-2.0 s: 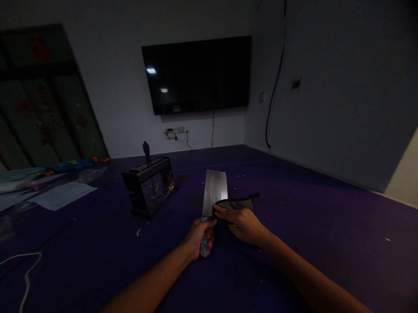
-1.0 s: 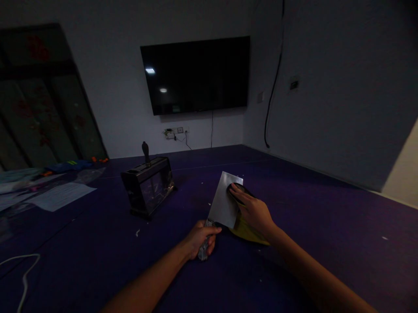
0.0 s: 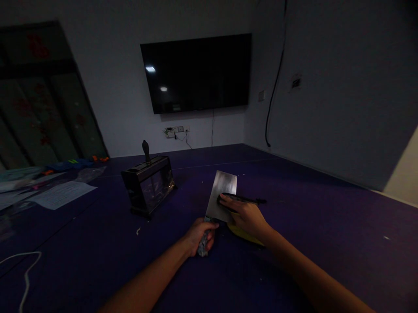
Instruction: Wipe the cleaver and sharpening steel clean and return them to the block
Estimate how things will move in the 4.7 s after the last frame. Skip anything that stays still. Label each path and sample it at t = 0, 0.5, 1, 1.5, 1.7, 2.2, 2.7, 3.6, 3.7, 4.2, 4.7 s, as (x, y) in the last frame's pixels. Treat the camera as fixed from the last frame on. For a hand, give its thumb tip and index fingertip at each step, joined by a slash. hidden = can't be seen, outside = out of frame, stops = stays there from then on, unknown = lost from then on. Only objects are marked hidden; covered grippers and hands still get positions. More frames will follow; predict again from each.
steel cleaver with patterned handle: (217, 207) (226, 211) (219, 198) (219, 210) (226, 212) (228, 212) (221, 198) (221, 213) (220, 213) (225, 198) (229, 196)
yellow and grey cloth: (243, 222) (250, 223) (239, 206) (243, 217) (249, 226) (251, 226) (241, 206) (247, 207) (246, 205) stops
left hand: (219, 225)/(210, 235) (223, 233)/(213, 240) (218, 226)/(212, 232) (220, 230)/(213, 237) (222, 235)/(215, 237) (223, 236)/(217, 239) (218, 229)/(213, 235) (222, 235)/(216, 238) stops
right hand: (235, 214)/(219, 203) (248, 199)/(237, 183) (228, 224)/(211, 216) (233, 215)/(217, 204) (242, 204)/(229, 191) (245, 203)/(232, 188) (227, 225)/(208, 215) (235, 214)/(218, 199) (234, 215)/(216, 202) (226, 225)/(207, 214) (229, 220)/(211, 209)

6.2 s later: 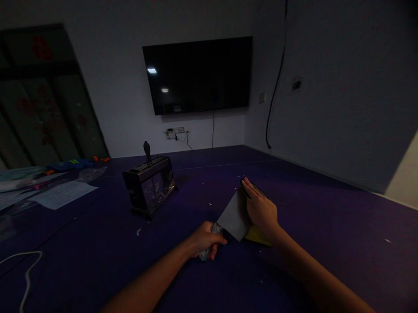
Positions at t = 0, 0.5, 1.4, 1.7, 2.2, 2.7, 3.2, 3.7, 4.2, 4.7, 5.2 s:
steel cleaver with patterned handle: (232, 220) (229, 213) (224, 206) (224, 207) (226, 209) (220, 205) (207, 200) (204, 191) (160, 127) (137, 142) (134, 147)
yellow and grey cloth: (255, 231) (252, 227) (248, 226) (250, 225) (250, 222) (246, 224) (243, 209) (239, 210) (242, 213) stops
left hand: (226, 244)/(221, 240) (225, 237)/(217, 240) (220, 232)/(214, 235) (220, 232)/(214, 236) (221, 235)/(214, 239) (218, 230)/(212, 236) (210, 220)/(205, 232) (207, 212)/(202, 222) (146, 139)/(137, 131) (120, 135)/(116, 131) (119, 138)/(113, 135)
right hand: (252, 200)/(241, 180) (254, 199)/(243, 183) (249, 204)/(238, 192) (251, 195)/(247, 185) (250, 196)/(245, 181) (242, 203)/(232, 188) (232, 217)/(217, 206) (233, 227)/(225, 225) (227, 233)/(223, 233) stops

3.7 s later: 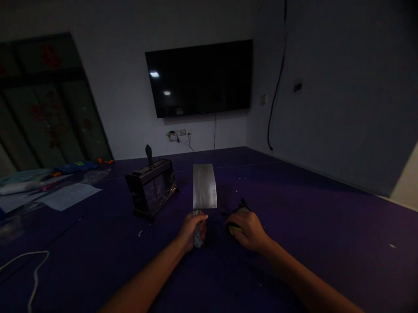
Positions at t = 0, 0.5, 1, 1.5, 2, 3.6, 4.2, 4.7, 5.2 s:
steel cleaver with patterned handle: (204, 195) (160, 133) (137, 147) (134, 152) (135, 151) (162, 156) stops
yellow and grey cloth: (239, 214) (242, 217) (242, 216) (242, 216) (242, 216) (243, 216) (239, 230) (249, 247) (248, 238)
black-handled sharpening steel: (150, 157) (150, 157) (150, 157) hidden hidden (149, 157) (179, 122) (225, 203) (234, 199)
left hand: (207, 216)/(202, 225) (147, 144)/(139, 136) (123, 140)/(119, 136) (122, 143)/(116, 140) (125, 147)/(119, 138) (157, 154)/(148, 159) (181, 131)/(176, 121) (239, 256)/(250, 251) (240, 239)/(231, 234)
right hand: (233, 230)/(225, 228) (226, 237)/(223, 236) (225, 237)/(222, 237) (225, 237)/(222, 237) (224, 236)/(222, 237) (227, 238)/(221, 236) (230, 210)/(225, 213) (226, 209)/(231, 220) (230, 203)/(229, 205)

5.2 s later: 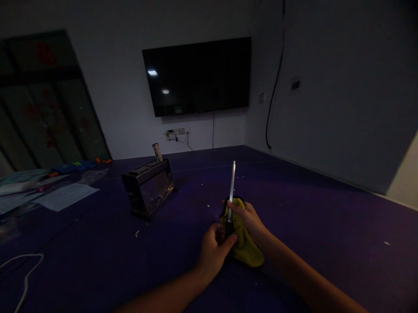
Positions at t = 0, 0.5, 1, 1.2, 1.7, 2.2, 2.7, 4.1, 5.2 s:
yellow and grey cloth: (244, 237) (239, 236) (241, 244) (241, 244) (240, 244) (241, 245) (240, 246) (243, 236) (244, 234)
black-handled sharpening steel: (231, 198) (221, 203) (224, 201) (224, 201) (222, 200) (223, 201) (223, 200) (231, 205) (232, 207)
left hand: (237, 237)/(228, 232) (229, 228)/(228, 237) (231, 231)/(229, 238) (231, 231)/(229, 238) (230, 230)/(228, 238) (231, 232)/(227, 240) (231, 231)/(228, 240) (235, 235)/(232, 241) (235, 239)/(232, 243)
right hand: (227, 201)/(226, 204) (234, 199)/(221, 215) (223, 218)/(222, 218) (222, 218)/(222, 220) (222, 215)/(224, 218) (222, 221)/(219, 220) (220, 218)/(222, 220) (230, 206)/(230, 207) (234, 204)/(233, 202)

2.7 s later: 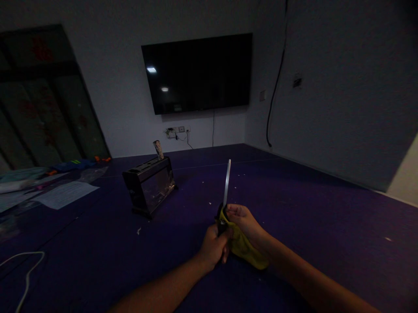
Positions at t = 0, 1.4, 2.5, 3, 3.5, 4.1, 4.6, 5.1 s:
yellow and grey cloth: (243, 243) (246, 232) (247, 231) (245, 235) (243, 239) (243, 240) (244, 237) (246, 233)
black-handled sharpening steel: (225, 197) (233, 202) (234, 204) (231, 199) (227, 198) (226, 197) (230, 195) (233, 199)
left hand: (234, 228)/(230, 236) (238, 232)/(234, 237) (238, 236)/(234, 240) (235, 233)/(232, 238) (233, 230)/(230, 236) (233, 227)/(230, 235) (236, 226)/(233, 232) (238, 228)/(236, 234)
right hand: (223, 215)/(224, 217) (233, 203)/(232, 204) (237, 201)/(235, 199) (230, 209)/(228, 208) (226, 214)/(223, 212) (223, 213)/(222, 213) (227, 206)/(226, 208) (232, 201)/(230, 202)

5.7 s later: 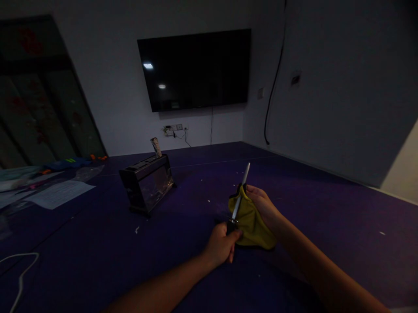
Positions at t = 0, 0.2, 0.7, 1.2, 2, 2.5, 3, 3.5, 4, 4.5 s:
yellow and grey cloth: (251, 222) (252, 221) (255, 215) (254, 217) (250, 220) (247, 226) (248, 225) (250, 221) (259, 212) (256, 214)
black-handled sharpening steel: (238, 203) (240, 203) (245, 206) (244, 206) (240, 205) (234, 204) (236, 204) (239, 204) (248, 208) (247, 210)
left hand: (242, 230)/(240, 236) (243, 232)/(238, 239) (245, 236)/(238, 243) (245, 236)/(237, 246) (243, 235)/(238, 242) (240, 230)/(236, 239) (240, 231)/(237, 239) (243, 232)/(238, 240) (247, 238)/(239, 246) (248, 239)/(238, 249)
right hand: (239, 192)/(239, 192) (243, 190)/(243, 190) (252, 186)/(253, 185) (249, 186)/(251, 187) (245, 188)/(244, 189) (238, 193)/(236, 194) (237, 192)/(237, 194) (243, 187)/(243, 189) (259, 179)/(259, 179) (260, 180)/(259, 180)

